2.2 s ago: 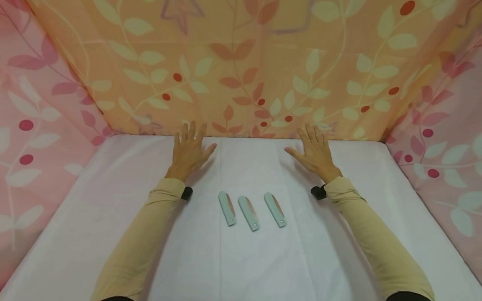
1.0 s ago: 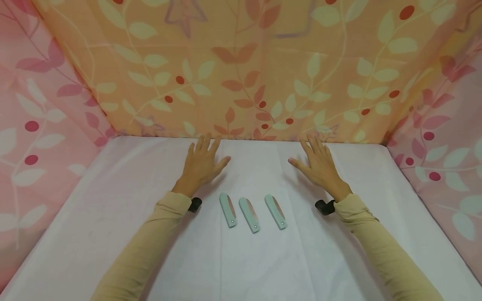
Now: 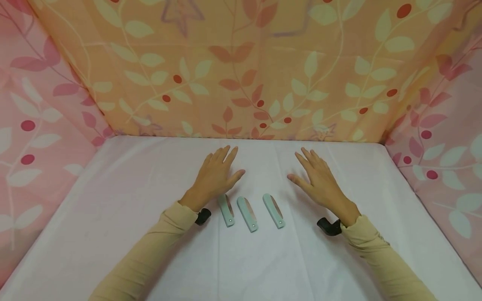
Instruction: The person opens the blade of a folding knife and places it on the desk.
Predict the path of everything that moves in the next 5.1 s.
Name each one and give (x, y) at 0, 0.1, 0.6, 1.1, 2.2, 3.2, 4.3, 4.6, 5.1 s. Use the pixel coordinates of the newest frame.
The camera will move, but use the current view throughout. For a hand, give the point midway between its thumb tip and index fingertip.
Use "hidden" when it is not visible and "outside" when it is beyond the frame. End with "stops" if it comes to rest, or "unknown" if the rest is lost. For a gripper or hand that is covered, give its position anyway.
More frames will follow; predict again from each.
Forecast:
left hand: (239, 160) (240, 162) (245, 171) (252, 182) (266, 200) (267, 200) (268, 198) stops

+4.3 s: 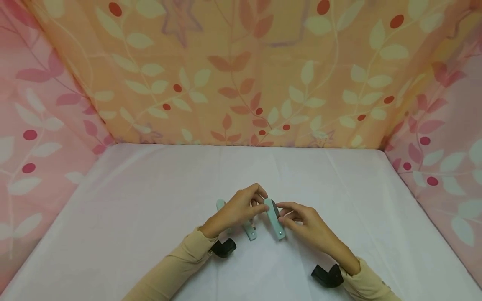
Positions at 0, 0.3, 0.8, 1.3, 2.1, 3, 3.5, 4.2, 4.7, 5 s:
mint green folding knife: (275, 219) (273, 216) (273, 217) (272, 213) (270, 213) (267, 212) (265, 204) (263, 194) (259, 188) (258, 185)
left hand: (267, 205) (267, 202) (268, 203) (263, 199) (261, 198) (258, 202) (255, 194) (250, 183) (245, 176) (243, 173)
right hand: (277, 214) (273, 205) (272, 206) (279, 200) (280, 197) (282, 198) (289, 196) (294, 195) (291, 201) (286, 207)

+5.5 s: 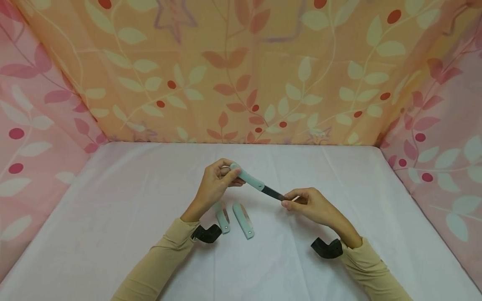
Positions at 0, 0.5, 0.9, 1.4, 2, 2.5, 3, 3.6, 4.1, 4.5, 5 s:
mint green folding knife: (255, 182) (257, 185) (258, 186) (260, 187) (265, 185) (272, 185) stops
left hand: (239, 171) (242, 173) (243, 175) (241, 175) (245, 173) (251, 174) (253, 179) (249, 180) (245, 183) (244, 188) (242, 194)
right hand: (282, 206) (282, 204) (282, 204) (285, 202) (289, 201) (292, 200) (296, 196) (293, 192) (282, 197) (274, 204) (263, 220)

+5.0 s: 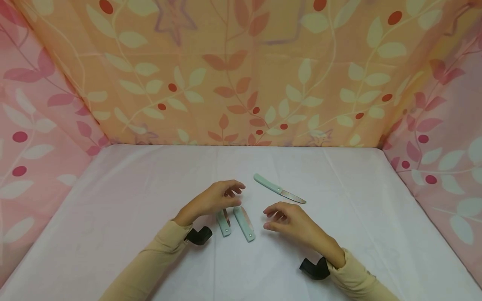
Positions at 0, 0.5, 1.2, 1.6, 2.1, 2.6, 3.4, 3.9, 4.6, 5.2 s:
mint green folding knife: (244, 223) (244, 223) (245, 223) (247, 220) (249, 221) (250, 221) (256, 227) (258, 229) (256, 225) (256, 226)
left hand: (242, 196) (240, 204) (238, 208) (241, 207) (244, 207) (246, 207) (253, 215) (254, 219) (250, 212) (252, 211)
right hand: (263, 222) (254, 233) (251, 238) (253, 235) (254, 234) (255, 232) (258, 219) (261, 222) (266, 215) (264, 212)

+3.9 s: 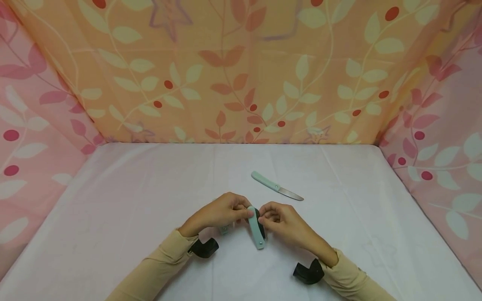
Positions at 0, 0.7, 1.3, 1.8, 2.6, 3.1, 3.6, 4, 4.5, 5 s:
mint green folding knife: (256, 227) (254, 223) (254, 224) (256, 230) (256, 232) (254, 226) (250, 217) (249, 210) stops
left hand: (252, 217) (248, 210) (250, 209) (253, 218) (253, 222) (251, 216) (246, 205) (243, 199) (241, 196) (241, 196)
right hand: (259, 220) (263, 213) (261, 210) (260, 213) (259, 217) (265, 212) (272, 209) (277, 207) (276, 208) (272, 209)

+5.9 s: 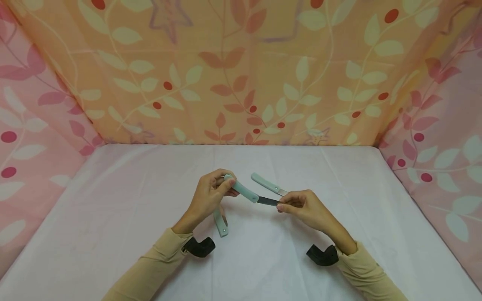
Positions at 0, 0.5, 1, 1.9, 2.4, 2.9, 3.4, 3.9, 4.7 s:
mint green folding knife: (247, 193) (247, 192) (250, 199) (256, 196) stops
left hand: (235, 181) (234, 179) (240, 185) (238, 183) (241, 184) (242, 183) (237, 185) (227, 190) (214, 198)
right hand: (277, 210) (272, 217) (274, 224) (286, 215) (287, 213) (288, 212) (283, 213) (259, 220) (230, 225)

